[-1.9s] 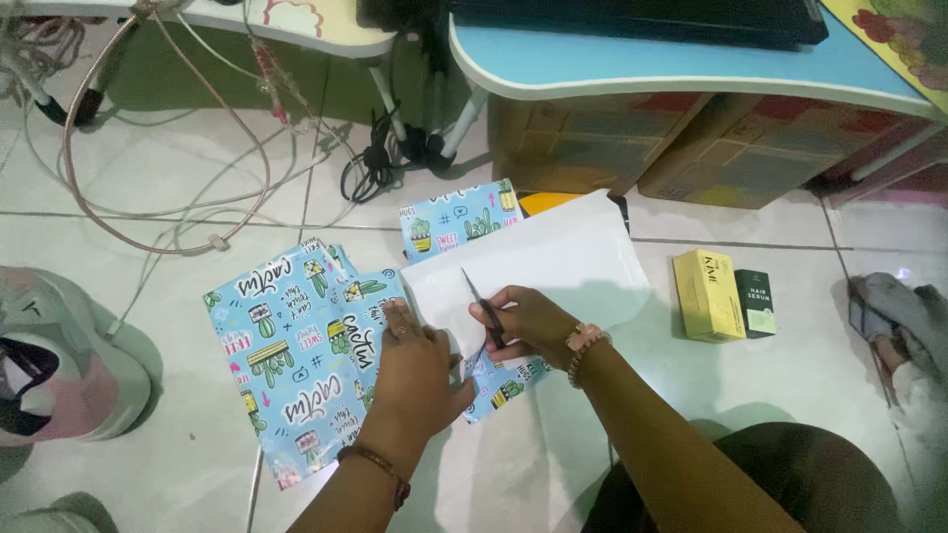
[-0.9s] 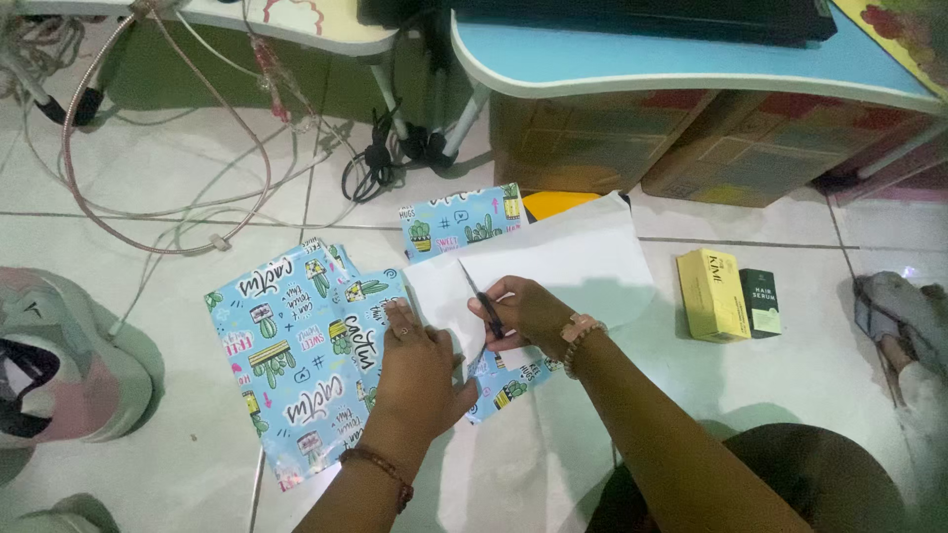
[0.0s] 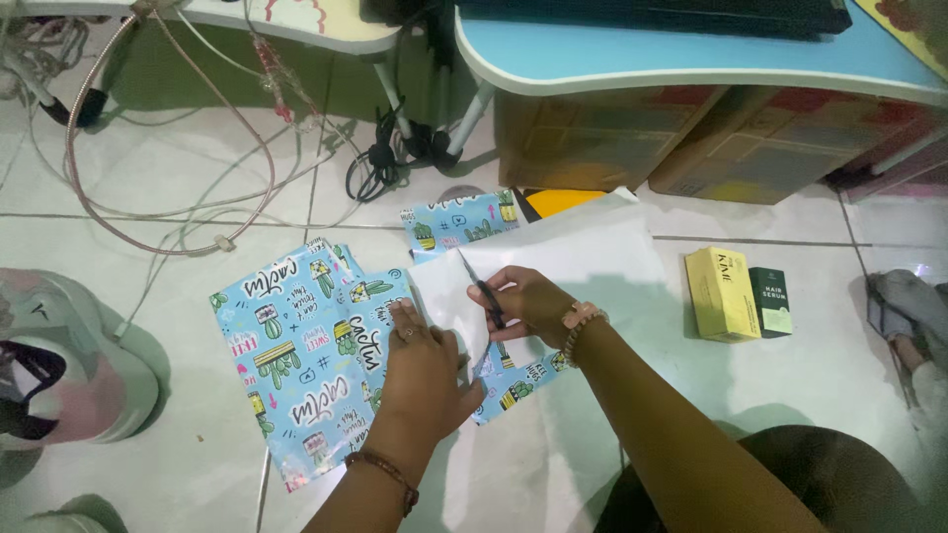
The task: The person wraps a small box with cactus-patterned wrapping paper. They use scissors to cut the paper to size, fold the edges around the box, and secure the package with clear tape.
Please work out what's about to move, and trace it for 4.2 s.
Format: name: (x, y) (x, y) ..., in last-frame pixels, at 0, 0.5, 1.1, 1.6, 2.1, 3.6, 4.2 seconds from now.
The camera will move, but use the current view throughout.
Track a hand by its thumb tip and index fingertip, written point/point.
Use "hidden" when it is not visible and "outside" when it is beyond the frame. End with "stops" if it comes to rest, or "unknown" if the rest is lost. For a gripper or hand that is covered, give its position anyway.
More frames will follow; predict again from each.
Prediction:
black-handled scissors: (484, 290) (483, 287) (526, 290) (569, 288) (573, 315) stops
cactus wrapping paper folded around a small box: (338, 357) (337, 357) (339, 362) (338, 358) (337, 350) (325, 340) (325, 335)
left hand: (477, 385)/(426, 336) (480, 383)/(432, 341) (479, 386)/(428, 333) (494, 387)/(443, 313) (419, 384)/(428, 310) (387, 273)/(377, 290) (428, 277)/(395, 261)
right hand: (470, 291)/(483, 297) (468, 286)/(482, 292) (523, 313)/(532, 304) (543, 318)/(540, 309) (461, 327)/(466, 328) (401, 391)/(396, 349) (388, 383)/(396, 327)

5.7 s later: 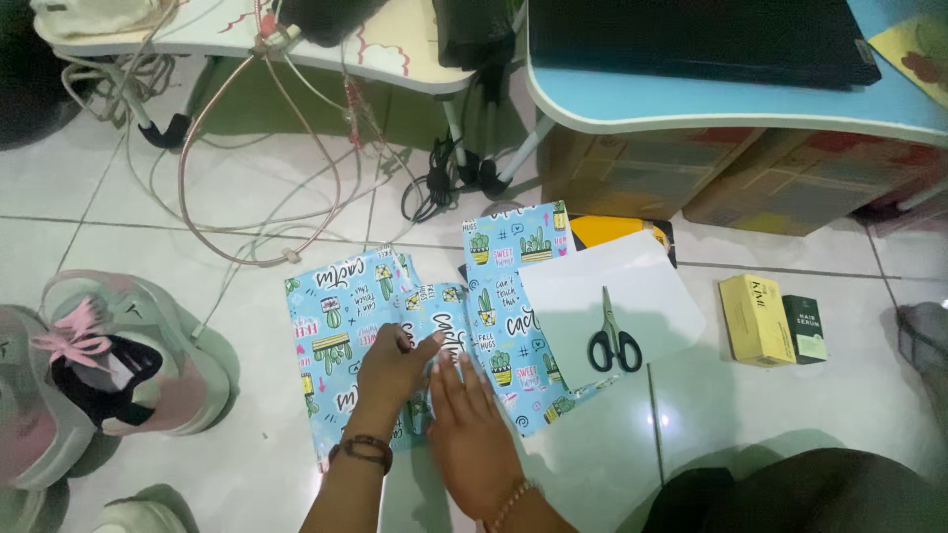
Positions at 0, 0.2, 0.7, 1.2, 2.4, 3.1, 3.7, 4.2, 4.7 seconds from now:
left hand: (442, 336)/(407, 348) (439, 334)/(409, 352) (442, 333)/(410, 352) (441, 332)/(411, 352) (431, 310)/(404, 302) (436, 303)/(423, 292) (424, 296)/(407, 301) (435, 332)/(406, 346) (435, 331)/(404, 346)
right hand: (433, 425)/(440, 372) (442, 442)/(438, 393) (485, 418)/(478, 394) (481, 422)/(478, 407) (434, 390)/(452, 335) (433, 391)/(452, 335) (431, 388)/(449, 333) (430, 396)/(447, 337) (559, 346)/(589, 296)

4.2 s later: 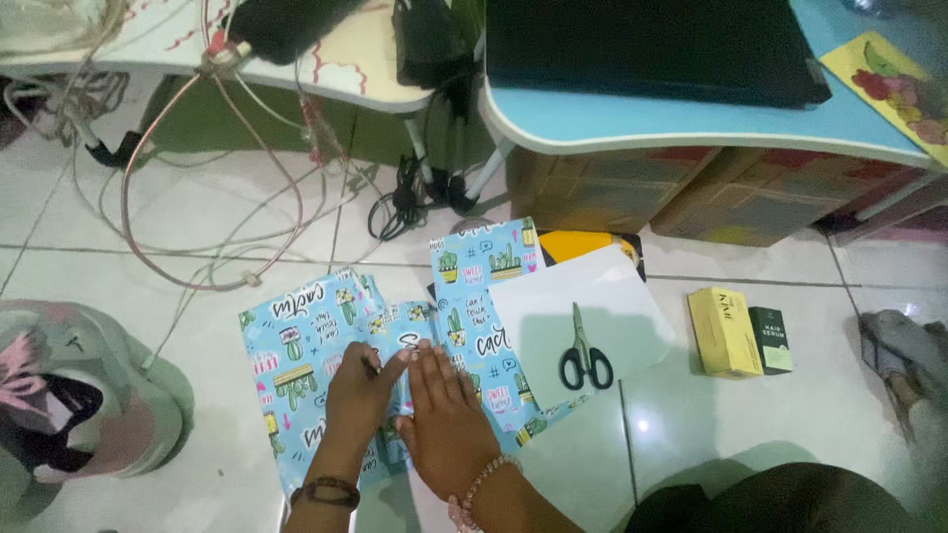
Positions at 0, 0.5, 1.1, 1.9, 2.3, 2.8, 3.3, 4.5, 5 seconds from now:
black-handled scissors: (582, 351) (577, 342) (590, 385) stops
white-backed paper offcut: (581, 323) (582, 327) (581, 365) (677, 286) (639, 295) stops
flat rectangular cactus paper sheet: (490, 332) (490, 332) (490, 332) (490, 332) (490, 332) (487, 381) (494, 357) stops
roll of tape: (472, 228) (472, 228) (472, 228) (472, 228) (472, 228) (472, 228) (486, 216) (493, 332) (487, 352)
right hand: (400, 419)/(417, 357) (532, 362)/(561, 309) (607, 357)/(658, 313) (706, 320)/(758, 310) (582, 321)/(600, 282) (486, 306)/(476, 299) (515, 238)/(512, 233) (485, 366)/(488, 333) (489, 384)/(488, 354)

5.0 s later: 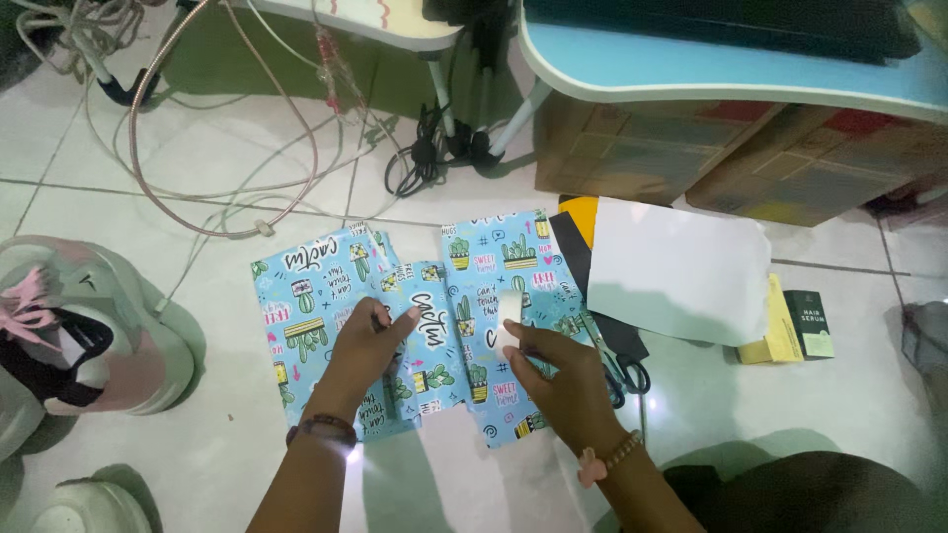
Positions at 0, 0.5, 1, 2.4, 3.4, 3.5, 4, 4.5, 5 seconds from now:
roll of tape: (510, 321) (512, 320) hidden (476, 412) (521, 470) (507, 479) (507, 459) (507, 440) (489, 356)
left hand: (417, 313)/(385, 331) (415, 310)/(384, 330) (418, 311)/(386, 329) (419, 314)/(387, 331) (420, 310)/(391, 333) (424, 309)/(396, 333) (424, 305)/(410, 322) (433, 325)/(419, 317) (438, 320)/(424, 312)
right hand: (508, 357)/(508, 326) (520, 346)/(520, 330) (495, 369)/(486, 357) (486, 381)/(481, 378) (464, 437)/(457, 421) (455, 446)/(440, 419) (459, 437)/(450, 343) (477, 390)/(475, 344) (455, 306)/(459, 285)

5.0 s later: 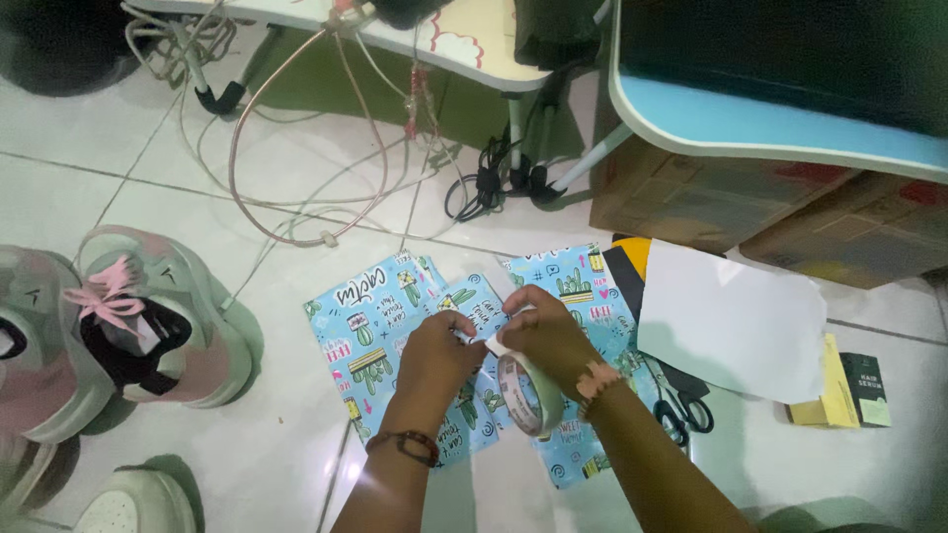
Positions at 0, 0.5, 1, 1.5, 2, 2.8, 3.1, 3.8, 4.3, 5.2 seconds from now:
black-handled scissors: (671, 400) (671, 400) (671, 400) (671, 400) (671, 400) (671, 400) (671, 400) (690, 415) (637, 376) (534, 315)
roll of tape: (527, 389) (512, 372) (510, 368) (507, 369) (505, 362) (519, 374) (528, 373) (533, 389) stops
left hand: (483, 349)/(469, 340) (486, 349)/(467, 338) (485, 347)/(467, 337) (471, 334)/(468, 343) (473, 327)/(465, 334) (490, 334)/(462, 344) (497, 339)/(462, 337) (488, 331)/(461, 343) stops
right hand: (501, 337)/(504, 316) (494, 327)/(495, 300) (492, 322)/(496, 301) (483, 321)/(493, 307) (469, 339)/(483, 299) (506, 380)/(507, 347) (510, 404)/(529, 337) (693, 446)/(702, 412) (660, 403)/(639, 373) (573, 328)/(529, 316)

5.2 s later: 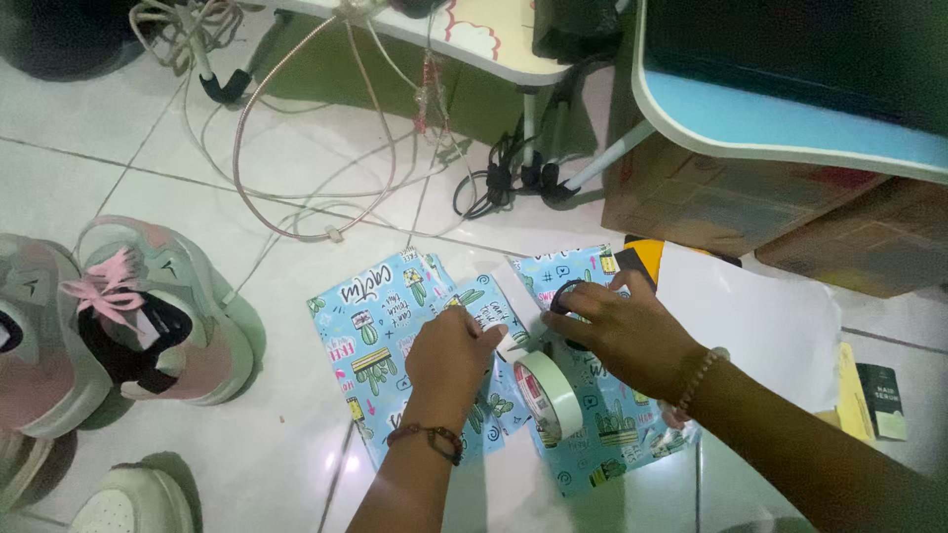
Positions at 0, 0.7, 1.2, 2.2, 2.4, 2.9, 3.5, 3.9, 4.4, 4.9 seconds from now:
black-handled scissors: (555, 321) (554, 327) (555, 331) (686, 415) (702, 421) stops
left hand: (505, 331)/(475, 343) (505, 331)/(474, 343) (505, 333)/(475, 344) (521, 351)/(467, 341) (506, 332)/(470, 343) (487, 316)/(468, 340) (506, 340)/(470, 349) (506, 336)/(470, 345) (498, 339)/(465, 343) (492, 346)/(466, 344)
right hand: (590, 334)/(544, 320) (582, 338)/(546, 326) (583, 350)/(550, 337) (703, 436)/(690, 378) (679, 409)/(673, 379) (492, 407)/(507, 354) (553, 371)/(547, 353) (517, 379)/(513, 357) (514, 377)/(508, 347) (510, 360)/(516, 369)

